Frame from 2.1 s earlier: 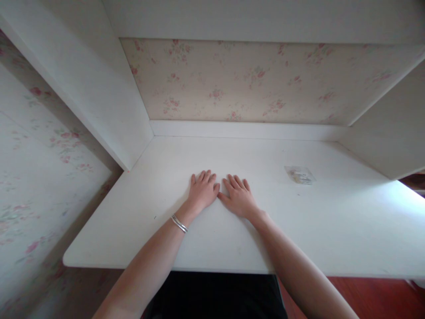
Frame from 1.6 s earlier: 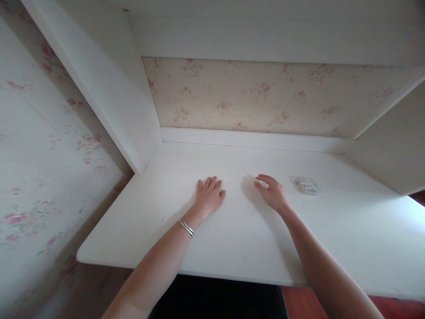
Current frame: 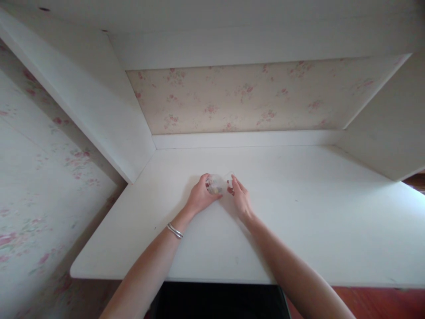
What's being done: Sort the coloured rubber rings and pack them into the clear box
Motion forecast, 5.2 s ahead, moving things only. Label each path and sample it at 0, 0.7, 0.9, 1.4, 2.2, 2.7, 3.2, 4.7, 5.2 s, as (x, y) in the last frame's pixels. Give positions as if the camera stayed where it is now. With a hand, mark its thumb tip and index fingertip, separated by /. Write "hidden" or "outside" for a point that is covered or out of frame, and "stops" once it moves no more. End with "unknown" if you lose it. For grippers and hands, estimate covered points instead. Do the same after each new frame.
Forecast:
small clear plastic box: (215, 185) (186, 163) (187, 163) (198, 172) (216, 185) (217, 187) (218, 187) (219, 188) (219, 190)
clear plastic box lid: hidden (238, 183) (239, 182) (236, 177) (215, 183) (216, 185) (217, 185) (217, 187) (218, 189)
bunch of coloured rubber rings: (216, 187) (191, 173) (186, 170) stops
left hand: (222, 195)/(212, 176) (180, 169)/(187, 155) (177, 168)/(190, 158) (204, 179)/(195, 159) (224, 198)/(212, 174) (216, 184)/(214, 175) stops

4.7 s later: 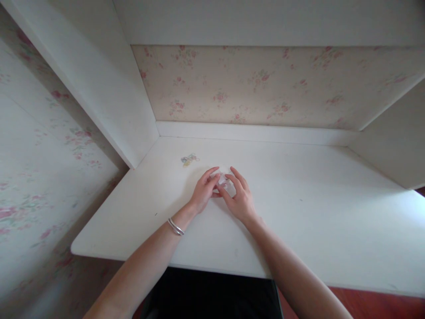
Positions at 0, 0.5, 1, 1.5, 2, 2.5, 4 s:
small clear plastic box: (223, 181) (223, 183) (227, 189) (232, 182) (228, 177) (223, 190) (311, 188)
clear plastic box lid: (224, 179) (225, 181) (228, 188) (232, 181) (228, 175) (223, 188) (312, 186)
left hand: (221, 175)/(219, 168) (221, 176)/(222, 169) (223, 178)/(227, 173) (229, 182)/(229, 188) (224, 178)/(226, 187) (221, 175)/(216, 191) (223, 182)/(223, 197)
right hand: (222, 188)/(224, 176) (233, 178)/(232, 171) (236, 175)/(230, 176) (243, 172)/(236, 173) (231, 177)/(233, 167) (231, 178)/(227, 181) (316, 188)/(322, 187)

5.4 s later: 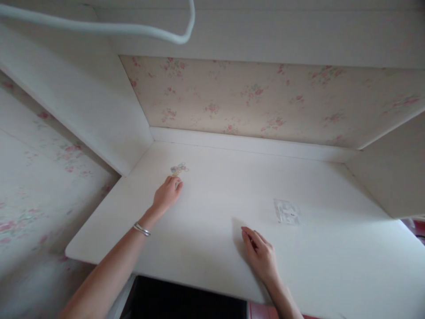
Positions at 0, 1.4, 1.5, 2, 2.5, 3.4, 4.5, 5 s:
bunch of coloured rubber rings: (178, 169) hidden hidden (206, 188) (208, 197) (211, 186) stops
left hand: (182, 183)/(181, 182) (187, 168)/(184, 173) (187, 168)/(185, 173) (213, 181)/(208, 188) (197, 175)/(199, 174) (205, 175)/(209, 172) (206, 195)/(210, 190) (205, 195)/(210, 189)
right hand: (245, 235)/(241, 230) (234, 230)/(231, 225) (235, 230)/(230, 225) (234, 231)/(230, 226) (234, 231)/(230, 227) (227, 199)/(225, 194) (225, 198)/(223, 190) (225, 199)/(224, 189)

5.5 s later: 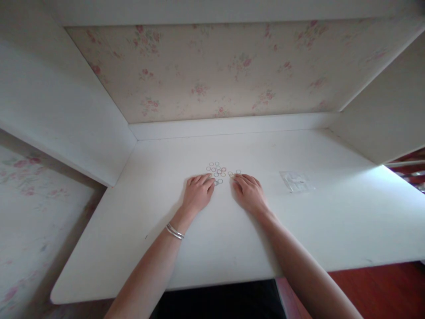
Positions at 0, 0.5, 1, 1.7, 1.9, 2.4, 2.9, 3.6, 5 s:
small clear plastic box: (296, 182) (296, 182) (296, 182) (296, 182) (296, 182) (286, 181) (223, 196) (223, 198) (295, 179)
clear plastic box lid: (296, 181) (296, 181) (296, 181) (296, 181) (296, 181) (286, 179) (223, 194) (223, 196) (295, 178)
left hand: (215, 185)/(218, 180) (215, 185)/(218, 174) (217, 189)/(221, 181) (217, 190)/(217, 179) (215, 189)/(213, 177) (209, 189)/(212, 184) (228, 210)/(218, 182) (224, 208)/(220, 185) (211, 193)/(214, 196)
right hand: (236, 183)/(233, 177) (237, 182)/(234, 175) (238, 183)/(236, 175) (259, 180)/(259, 174) (279, 180)/(292, 169) (283, 184)/(291, 174) (226, 201)/(226, 185) (226, 204)/(226, 190) (227, 192)/(224, 189)

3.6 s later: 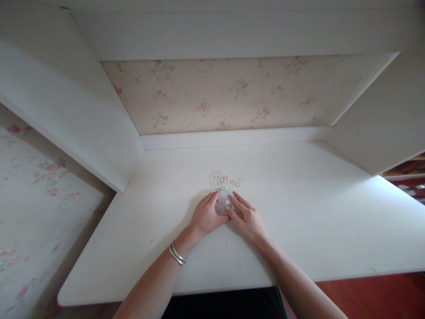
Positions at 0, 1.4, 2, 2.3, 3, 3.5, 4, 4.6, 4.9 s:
small clear plastic box: (226, 203) (292, 187) stops
clear plastic box lid: (226, 201) (292, 186) stops
green rubber ring: hidden (218, 191) (220, 190) (220, 189) (212, 206) (214, 207) hidden hidden hidden
left hand: (226, 213)/(223, 191) (214, 199)/(216, 201) (212, 198)/(215, 201) (212, 198)/(215, 200) (209, 194)/(212, 195) (216, 194)/(218, 196) (217, 195)/(218, 197) (215, 206)/(217, 209) (215, 207)/(217, 209)
right hand: (229, 209)/(228, 196) (229, 197)/(226, 195) (222, 193)/(220, 194) (224, 191)/(220, 193) (215, 206)/(213, 209) (234, 189)/(230, 191) (231, 190)/(228, 191) (231, 192)/(227, 193) (229, 193)/(226, 188)

